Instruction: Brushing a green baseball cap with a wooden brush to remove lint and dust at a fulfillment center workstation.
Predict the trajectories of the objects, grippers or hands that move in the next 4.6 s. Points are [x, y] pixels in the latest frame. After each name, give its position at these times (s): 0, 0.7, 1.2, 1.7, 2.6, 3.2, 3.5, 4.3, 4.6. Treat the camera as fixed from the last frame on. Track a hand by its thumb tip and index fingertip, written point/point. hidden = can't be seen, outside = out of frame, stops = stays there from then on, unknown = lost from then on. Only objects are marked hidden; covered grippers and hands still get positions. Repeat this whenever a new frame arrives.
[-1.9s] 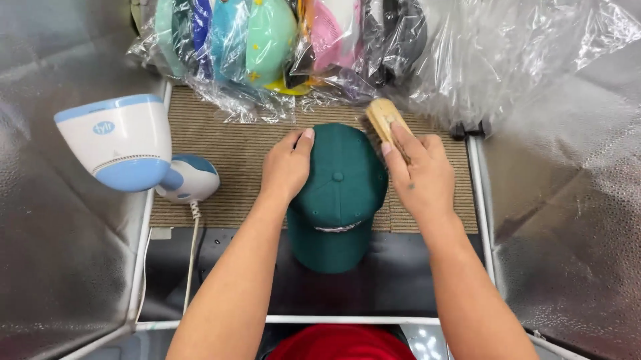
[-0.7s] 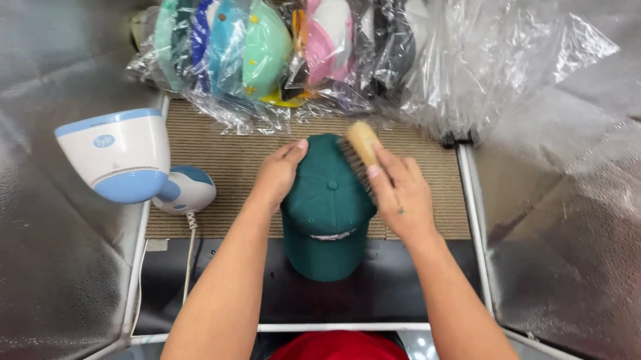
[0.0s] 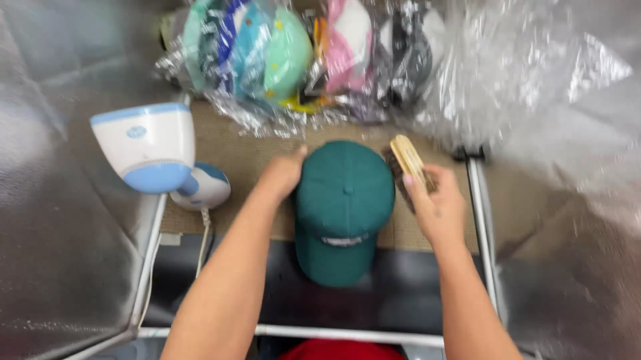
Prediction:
wooden bristle brush: [411, 168] [355, 156] [391, 180] [376, 167] [282, 197] [288, 222] [340, 187] [300, 143] [344, 159]
left hand: [304, 148]/[298, 161] [361, 172]/[350, 156] [391, 197]/[399, 174] [380, 184]/[383, 163] [288, 203]/[266, 184] [293, 224]/[281, 217] [335, 202]/[324, 176] [323, 162]/[315, 140] [345, 174]/[344, 160]
right hand: [408, 177]/[426, 168] [353, 200]/[387, 166] [356, 205]/[372, 183] [356, 201]/[390, 173] [361, 202]/[395, 176] [368, 197]/[396, 170] [367, 197]/[392, 166] [355, 207]/[392, 164] [353, 207]/[396, 162]

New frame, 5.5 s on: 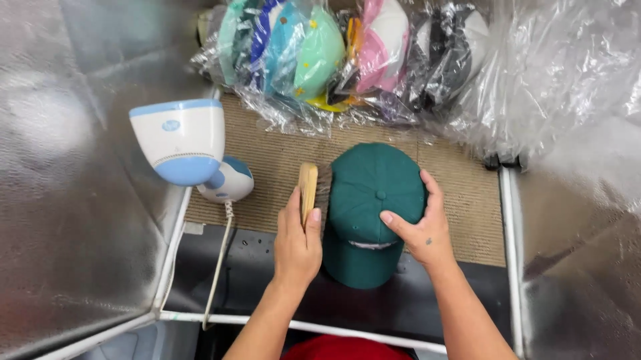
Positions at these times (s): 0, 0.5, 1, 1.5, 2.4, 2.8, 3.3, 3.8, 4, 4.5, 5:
wooden bristle brush: [311, 195] [328, 182] [373, 163] [333, 146] [353, 145] [401, 185] [405, 191] [362, 132] [397, 170] [418, 185] [403, 168]
left hand: [314, 209]/[296, 185] [331, 194]/[315, 169] [367, 188]/[370, 159] [335, 166]/[327, 139] [361, 143]/[351, 144] [384, 203]/[400, 181] [387, 208]/[404, 189] [361, 137]/[360, 123] [383, 186]/[396, 168] [402, 198]/[416, 182] [384, 193]/[395, 166]
right hand: [379, 213]/[424, 170] [379, 212]/[425, 171] [381, 210]/[426, 168] [378, 230]/[395, 214] [357, 243]/[366, 231] stops

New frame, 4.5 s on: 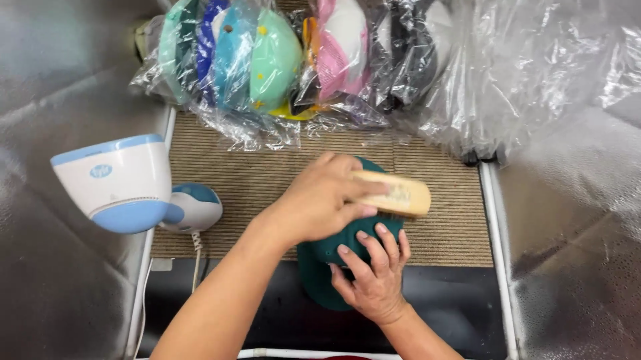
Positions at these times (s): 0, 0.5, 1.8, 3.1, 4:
wooden bristle brush: [389, 194] [369, 181] [298, 156] [279, 189] [280, 217]
left hand: [372, 210]/[387, 190] [352, 210]/[360, 179] [296, 162]/[290, 145] [283, 195]/[273, 184] [286, 229]/[274, 215]

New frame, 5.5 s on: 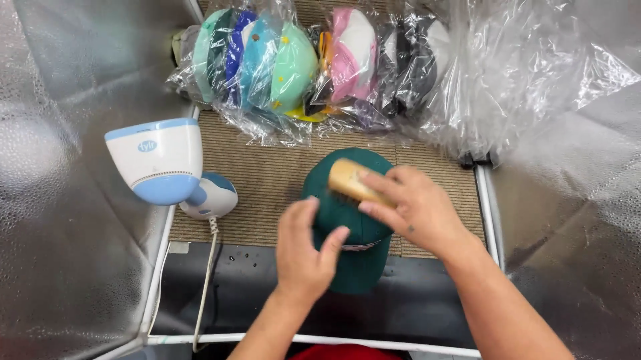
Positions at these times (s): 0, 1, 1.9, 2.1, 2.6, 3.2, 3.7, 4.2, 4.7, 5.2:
wooden bristle brush: [365, 186] [402, 145] [406, 214] [395, 198] [412, 231] [364, 245] [427, 218] [404, 253] [370, 265] [422, 210]
left hand: [341, 232]/[313, 202] [342, 212]/[344, 192] [354, 145]/[353, 146] stops
right hand: [367, 208]/[363, 177] [400, 144]/[405, 136] [410, 230]/[424, 203] [398, 218]/[408, 193] [418, 226]/[423, 220] [359, 266]/[384, 229] [415, 233]/[446, 206] [410, 263]/[413, 253] [382, 269]/[377, 259] [413, 230]/[445, 202]

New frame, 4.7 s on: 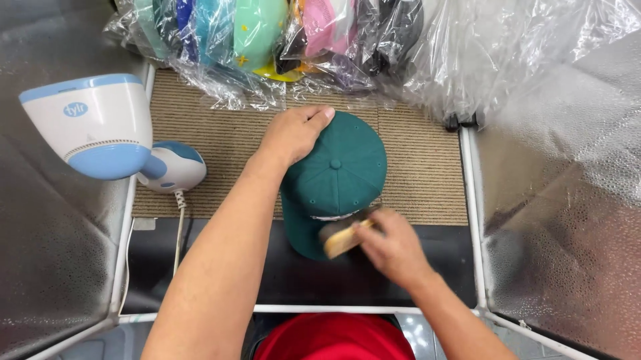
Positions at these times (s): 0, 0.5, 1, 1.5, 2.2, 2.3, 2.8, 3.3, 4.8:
wooden bristle brush: [350, 235] [401, 177] [343, 191] [387, 180] [359, 168] [380, 167] [375, 131] [392, 156] [344, 123]
left hand: [329, 110]/[329, 109] [327, 112]/[328, 110] [330, 110]/[329, 110] [330, 107]/[328, 109] [327, 106]/[326, 108] [326, 108]/[324, 109] [325, 108]/[323, 112] [325, 106]/[324, 111] [349, 204]/[331, 174]
right hand: [362, 238]/[356, 229] [392, 199]/[425, 167] [342, 217]/[360, 177] [396, 189]/[403, 164] [353, 195]/[362, 164] [384, 175]/[393, 151] [382, 141]/[387, 122] [396, 154]/[397, 148] [348, 133]/[349, 114]

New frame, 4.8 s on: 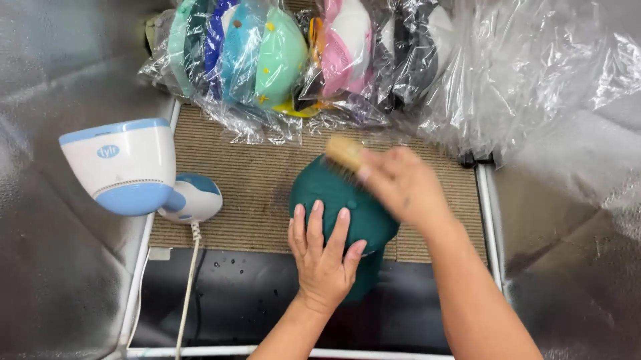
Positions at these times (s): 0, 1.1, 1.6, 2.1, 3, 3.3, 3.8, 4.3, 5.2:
wooden bristle brush: [359, 161] [390, 177] [376, 199] [322, 144] [294, 175] [329, 193] [278, 209] [302, 208] [283, 204]
left hand: [362, 244]/[345, 213] [360, 249]/[342, 217] [357, 228]/[334, 183] [322, 148]/[321, 137] [296, 196]/[283, 170] [329, 227]/[324, 194] [287, 229]/[264, 200] [312, 237]/[297, 208] [292, 221]/[269, 193]
right hand: [362, 172]/[364, 152] [394, 173]/[387, 179] [377, 220]/[388, 196] [360, 220]/[397, 179] [361, 217]/[396, 175] [365, 184]/[378, 163] [358, 166]/[363, 149] [363, 162]/[365, 147] [373, 161]/[364, 147]

